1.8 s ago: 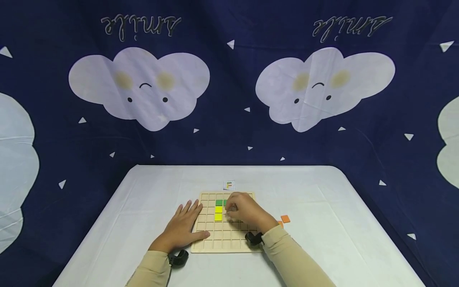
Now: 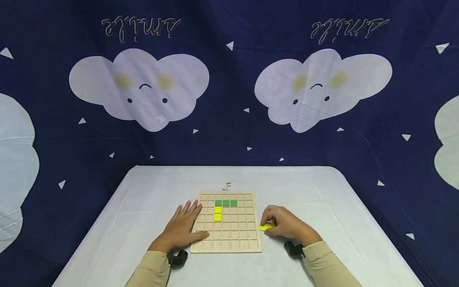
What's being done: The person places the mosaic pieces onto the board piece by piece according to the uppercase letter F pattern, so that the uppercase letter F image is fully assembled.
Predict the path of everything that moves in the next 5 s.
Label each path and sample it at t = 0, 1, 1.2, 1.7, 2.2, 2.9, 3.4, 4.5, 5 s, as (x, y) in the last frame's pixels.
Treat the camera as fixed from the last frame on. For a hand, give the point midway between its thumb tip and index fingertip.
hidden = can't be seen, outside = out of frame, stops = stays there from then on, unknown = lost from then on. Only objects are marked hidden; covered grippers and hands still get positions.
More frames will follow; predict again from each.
yellow square tile: (264, 227) (264, 227) (264, 226) (263, 224) (259, 220) (240, 215) (221, 223) (216, 226) (217, 226)
right hand: (264, 231) (265, 230) (265, 230) (265, 228) (261, 223) (242, 219) (223, 225) (218, 230) (229, 231)

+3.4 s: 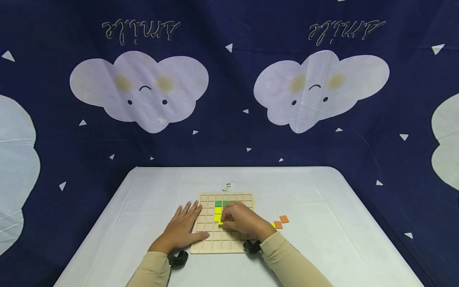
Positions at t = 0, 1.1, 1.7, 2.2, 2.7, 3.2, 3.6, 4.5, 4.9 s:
right hand: (223, 225) (218, 231) (229, 231) (250, 225) (269, 224) (274, 230) (276, 231) (274, 225) (274, 226)

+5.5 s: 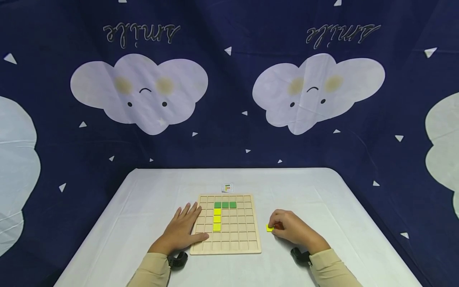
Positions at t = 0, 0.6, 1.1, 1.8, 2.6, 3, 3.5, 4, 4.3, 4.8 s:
yellow square tile: (270, 229) (258, 222) (231, 225) (216, 236) stops
orange square tile: (279, 226) (279, 226) (279, 226) (279, 226) (279, 226) (279, 227) (279, 227) (279, 228) (277, 227) (270, 222)
right hand: (271, 231) (260, 224) (233, 228) (218, 238) (224, 237) (254, 227) (280, 229) (281, 231) (279, 230) (274, 223)

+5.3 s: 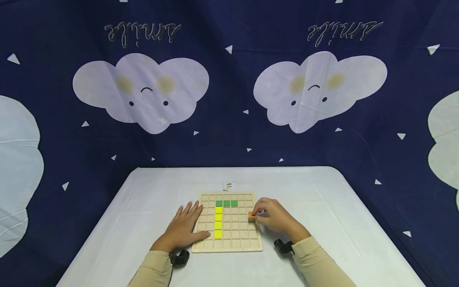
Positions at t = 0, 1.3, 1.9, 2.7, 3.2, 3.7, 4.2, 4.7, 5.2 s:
orange square tile: (252, 215) (226, 218) stops
orange square tile: (286, 219) (286, 219) (287, 220) (288, 222) (288, 223) (288, 222) (284, 221) (274, 217) (260, 214)
right hand: (255, 217) (227, 220) (249, 205) (286, 227) (288, 226) (287, 225) (284, 223) (275, 218) (260, 215)

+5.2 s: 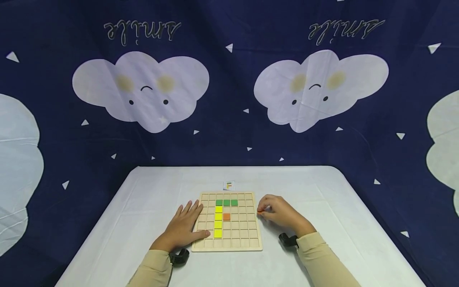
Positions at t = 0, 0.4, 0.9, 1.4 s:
orange square tile: (260, 214) (243, 216) (234, 217) (234, 217)
right hand: (260, 214) (244, 217) (234, 219) (233, 218)

